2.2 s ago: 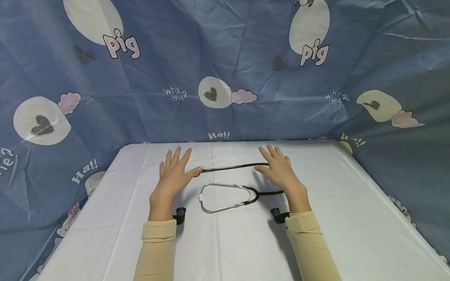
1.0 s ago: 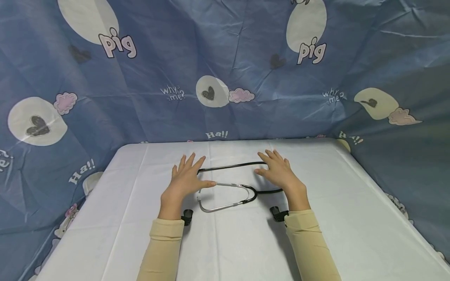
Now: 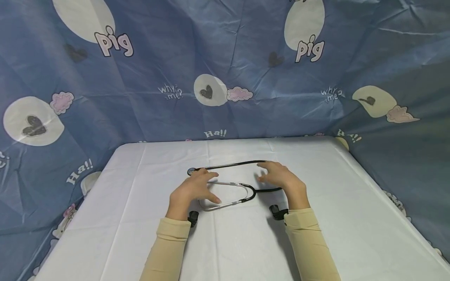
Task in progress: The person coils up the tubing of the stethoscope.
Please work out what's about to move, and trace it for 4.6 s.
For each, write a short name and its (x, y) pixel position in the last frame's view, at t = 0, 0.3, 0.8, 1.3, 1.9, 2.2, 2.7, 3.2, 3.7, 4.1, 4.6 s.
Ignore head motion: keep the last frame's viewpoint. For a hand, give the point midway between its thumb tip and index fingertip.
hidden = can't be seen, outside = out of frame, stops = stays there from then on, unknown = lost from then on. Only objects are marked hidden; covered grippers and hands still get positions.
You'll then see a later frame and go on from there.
left hand: (214, 188) (217, 194) (217, 194) (217, 195) (215, 199) (216, 197) (215, 198) (216, 195) (215, 197) (215, 196) (205, 188)
right hand: (253, 171) (256, 179) (257, 185) (257, 189) (258, 190) (259, 191) (258, 191) (259, 192) (239, 189) stops

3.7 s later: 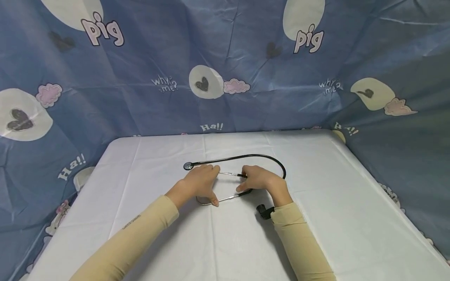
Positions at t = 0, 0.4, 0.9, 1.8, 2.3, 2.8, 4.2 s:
left hand: (212, 192) (212, 192) (202, 183) (200, 187) (201, 189) (214, 192) (206, 178)
right hand: (235, 184) (233, 183) (235, 185) (236, 186) (235, 186) (233, 186) (244, 165)

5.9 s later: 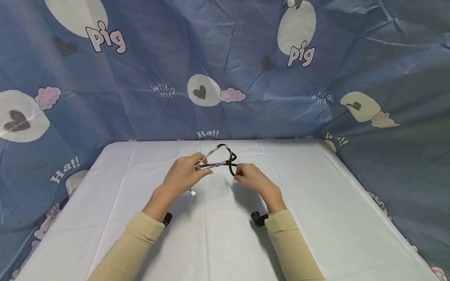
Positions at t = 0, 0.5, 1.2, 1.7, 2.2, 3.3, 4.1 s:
black and silver stethoscope: (225, 160) (223, 157) (221, 161) (222, 166) (234, 175) (246, 182) (241, 176)
left hand: (205, 169) (203, 163) (206, 164) (210, 171) (221, 182) (234, 190) (230, 184)
right hand: (231, 178) (225, 179) (216, 184) (216, 181) (228, 167) (240, 166) (236, 165)

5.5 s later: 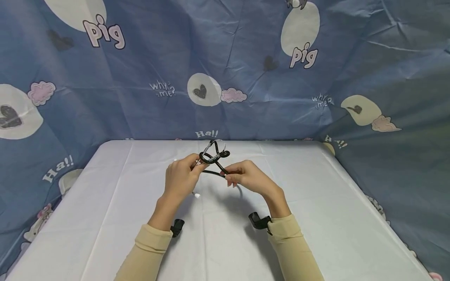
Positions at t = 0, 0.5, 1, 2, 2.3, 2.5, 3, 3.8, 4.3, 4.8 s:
black and silver stethoscope: (212, 158) (213, 162) (220, 172) (238, 189) (243, 191) (242, 190) (236, 177) (220, 161) (214, 160) (209, 160)
left hand: (200, 166) (203, 168) (209, 178) (226, 195) (230, 197) (232, 196) (222, 184) (210, 171) (202, 169) (198, 167)
right hand: (218, 177) (222, 184) (225, 178) (231, 176) (236, 177) (235, 176) (231, 170) (222, 172) (219, 175) (223, 178)

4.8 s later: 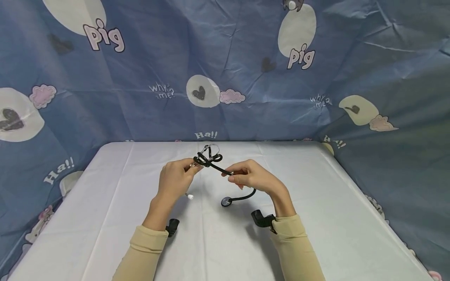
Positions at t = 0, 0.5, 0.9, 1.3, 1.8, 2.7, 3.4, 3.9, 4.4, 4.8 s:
black and silver stethoscope: (207, 161) (220, 172) (229, 181) (235, 187) (238, 187) (222, 163) (213, 159) (207, 159) (226, 174) (234, 181)
left hand: (197, 168) (207, 180) (214, 189) (220, 194) (226, 192) (210, 172) (202, 168) (196, 169) (213, 184) (220, 188)
right hand: (221, 178) (227, 171) (228, 169) (231, 170) (233, 170) (225, 172) (220, 176) (229, 182) (232, 171) (232, 168)

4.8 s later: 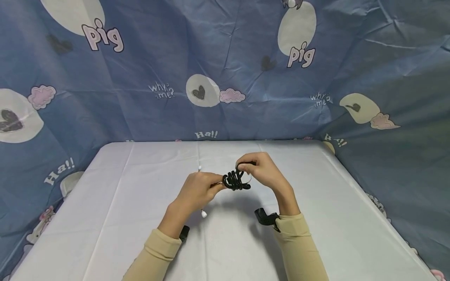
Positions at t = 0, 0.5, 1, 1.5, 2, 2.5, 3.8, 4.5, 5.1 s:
black and silver stethoscope: (234, 181) (239, 185) (239, 183) (226, 165) (217, 158) (217, 161) (222, 159) (225, 162) (227, 162)
left hand: (220, 188) (226, 190) (226, 187) (215, 173) (205, 171) (206, 174) (212, 174) stops
right hand: (232, 167) (236, 169) (237, 169) (228, 168) (226, 168) (227, 175) (227, 153) (228, 157) (229, 156)

